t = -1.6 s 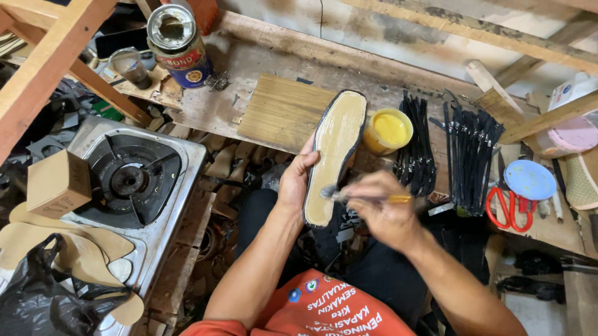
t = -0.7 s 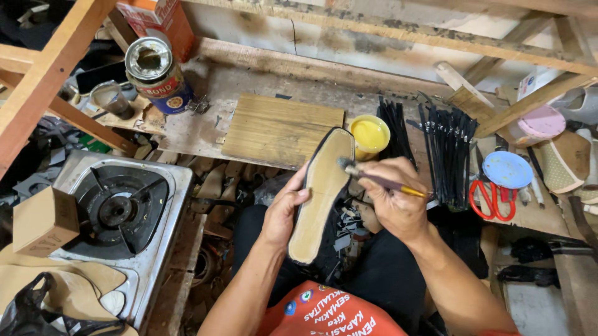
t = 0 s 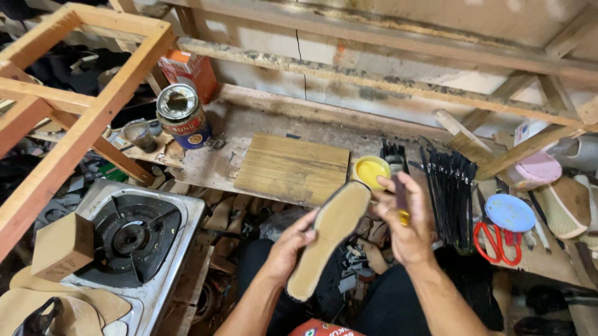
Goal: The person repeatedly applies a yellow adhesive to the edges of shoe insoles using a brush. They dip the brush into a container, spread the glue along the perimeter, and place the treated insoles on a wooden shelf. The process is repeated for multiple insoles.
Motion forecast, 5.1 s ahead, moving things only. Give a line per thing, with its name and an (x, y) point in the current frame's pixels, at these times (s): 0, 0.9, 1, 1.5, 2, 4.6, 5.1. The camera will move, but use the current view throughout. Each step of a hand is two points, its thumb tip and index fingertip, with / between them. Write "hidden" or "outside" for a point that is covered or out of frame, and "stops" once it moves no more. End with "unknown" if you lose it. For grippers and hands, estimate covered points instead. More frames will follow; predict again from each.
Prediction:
glue brush with yellow-tipped handle: (401, 199) (448, 217) (455, 224) (444, 222) (436, 222) hidden (390, 256)
tan insole with black edging: (328, 239) (399, 248) (407, 248) (399, 246) (396, 245) hidden hidden
left hand: (313, 234)/(322, 211) outside outside outside outside unknown
right hand: (384, 208)/(399, 177) (432, 239)/(451, 205) (439, 244)/(460, 210) (430, 239)/(449, 207) (424, 238)/(438, 205) (418, 262)/(400, 252) (380, 262)/(388, 242)

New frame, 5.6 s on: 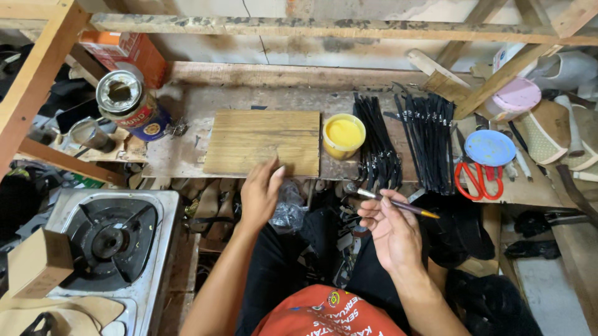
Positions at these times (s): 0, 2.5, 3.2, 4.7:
glue brush with yellow-tipped handle: (397, 203) outside (397, 248) (411, 197)
stack of black-edged insoles: hidden outside (342, 201) (318, 160)
left hand: (280, 173)/(276, 161) (310, 171)/(296, 147) (333, 200)/(328, 181) (307, 206)/(291, 160)
right hand: (390, 203)/(383, 192) outside (365, 266)/(402, 221) (386, 210)/(413, 168)

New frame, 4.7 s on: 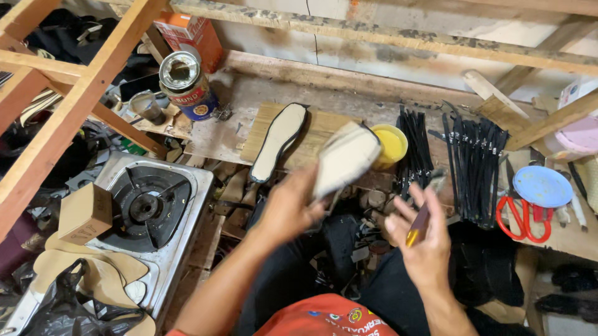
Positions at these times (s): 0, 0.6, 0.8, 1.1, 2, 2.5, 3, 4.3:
glue brush with yellow-tipped handle: (420, 217) (391, 169) (438, 149) (436, 130) (400, 118) (404, 132) (369, 143) (409, 122)
stack of black-edged insoles: (338, 166) (339, 227) (322, 216) (310, 202) (289, 197) (301, 189) (316, 191) (295, 182)
tan insole with black edging: (342, 164) (344, 229) (327, 219) (315, 206) (296, 199) (308, 192) (325, 196) (305, 186)
left hand: (321, 206)/(313, 162) (322, 239)/(347, 212) (314, 228)/(325, 202) (302, 207)/(311, 190) (286, 201)/(293, 185) (294, 193)/(304, 177) (311, 198)/(319, 176) (290, 184)/(302, 170)
right hand: (394, 224)/(427, 190) (377, 184)/(388, 154) (429, 147)/(421, 137) (422, 130)/(420, 128) (384, 127)/(395, 127) (393, 136)/(393, 135) (351, 152)/(354, 145) (396, 130)/(402, 128)

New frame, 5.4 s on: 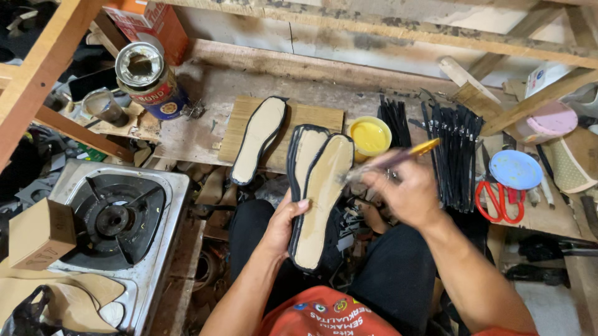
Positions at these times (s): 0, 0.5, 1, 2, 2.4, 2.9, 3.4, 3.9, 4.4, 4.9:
glue brush with yellow-tipped handle: (391, 161) (335, 208) (393, 125) (351, 213) (368, 211) (388, 204) (424, 211) (391, 204) (480, 181) outside
stack of black-edged insoles: (308, 194) (304, 186) (295, 189) (312, 164) (311, 165) (320, 171) (295, 162) (310, 160) (321, 161) (314, 188)
tan insole with black edging: (321, 201) (317, 191) (308, 194) (327, 169) (327, 170) (338, 178) (321, 164) (349, 159) (443, 120) outside
tan insole with black edging: hidden hidden hidden hidden hidden hidden hidden hidden (323, 162) (315, 189)
left hand: (305, 206)/(313, 178) (300, 194)/(307, 169) (293, 195)/(300, 172) (312, 173)/(315, 154) (308, 171)/(314, 152) (322, 181)/(326, 155) (307, 174)/(304, 147) (337, 177)/(322, 152) (334, 176)/(327, 153) (322, 194)/(320, 171)
right hand: (365, 174)/(367, 168) (326, 223)/(327, 213) (382, 133)/(386, 133) (331, 222)/(333, 212) (345, 220)/(350, 208) (358, 216)/(363, 204) (396, 218)/(399, 201) (382, 225)/(399, 189) (466, 195)/(495, 164) outside

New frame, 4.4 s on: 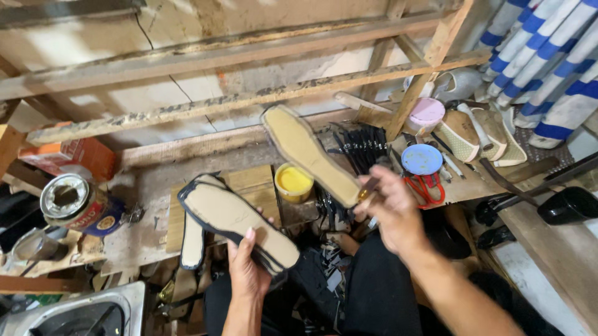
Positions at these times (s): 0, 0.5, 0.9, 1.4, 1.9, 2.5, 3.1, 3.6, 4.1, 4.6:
glue brush with yellow-tipped handle: (369, 188) (440, 59) (436, 55) (353, 142) (301, 155) (313, 163) (287, 174) (280, 231) (288, 272) (297, 161)
stack of black-edged insoles: (238, 222) (242, 248) (235, 252) (248, 248) (248, 254) (255, 252) (272, 251) (256, 238) (225, 241) (246, 249)
tan insole with black edging: (311, 156) (400, 47) (403, 40) (395, 51) stops
tan insole with black edging: (240, 222) (244, 248) (237, 252) (250, 248) (251, 254) (260, 253) (277, 251) (260, 238) (229, 239) (251, 249)
left hand: (251, 231)/(244, 213) (248, 251)/(245, 230) (240, 256)/(237, 236) (240, 245)/(246, 231) (239, 252)/(249, 235) (247, 254)/(257, 234) (266, 254)/(266, 226) (241, 241)/(254, 221) (219, 243)/(220, 220) (242, 254)/(240, 228)
right hand: (365, 203)/(373, 171) (427, 79)/(450, 48) (429, 62)/(447, 39) (349, 145)/(348, 135) (295, 160)/(301, 158) (307, 163)/(312, 169) (271, 189)/(276, 180) (273, 248)/(275, 240) (280, 274)/(281, 267) (290, 171)/(297, 168)

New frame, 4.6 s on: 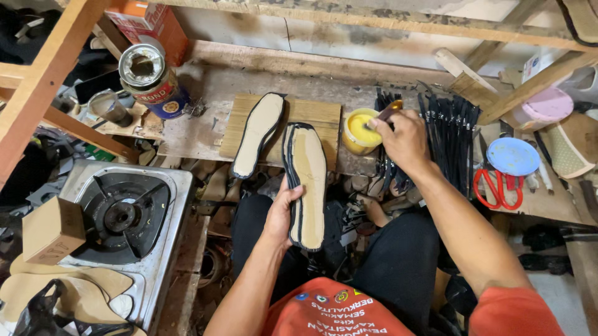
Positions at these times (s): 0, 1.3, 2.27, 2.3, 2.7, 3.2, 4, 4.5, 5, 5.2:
glue brush with yellow-tipped handle: (384, 115) (364, 188) (347, 213) (344, 217) (345, 227) (409, 154) (405, 156) (379, 169) (372, 210) (375, 191)
stack of black-edged insoles: (304, 186) (323, 176) (314, 165) (313, 164) (307, 162) (335, 187) (333, 196) (323, 182) (277, 162) (275, 151)
tan insole with black edging: (308, 188) (331, 180) (321, 168) (320, 167) (315, 165) (345, 194) (342, 204) (331, 188) (288, 162) (289, 150)
left hand: (300, 190)/(302, 164) (319, 185)/(329, 157) (309, 174)/(316, 147) (309, 174)/(315, 146) (305, 170)/(308, 142) (332, 202)/(336, 165) (331, 211)/(334, 174) (322, 195)/(323, 163) (282, 167)/(276, 142) (286, 161)/(272, 135)
right hand: (372, 124)/(380, 123) (357, 196)/(357, 190) (337, 222)/(336, 214) (337, 224)/(335, 216) (333, 233)/(334, 221) (379, 157)/(383, 150) (373, 159)/(378, 149) (360, 173)/(364, 163) (355, 213)/(356, 200) (363, 196)/(365, 178)

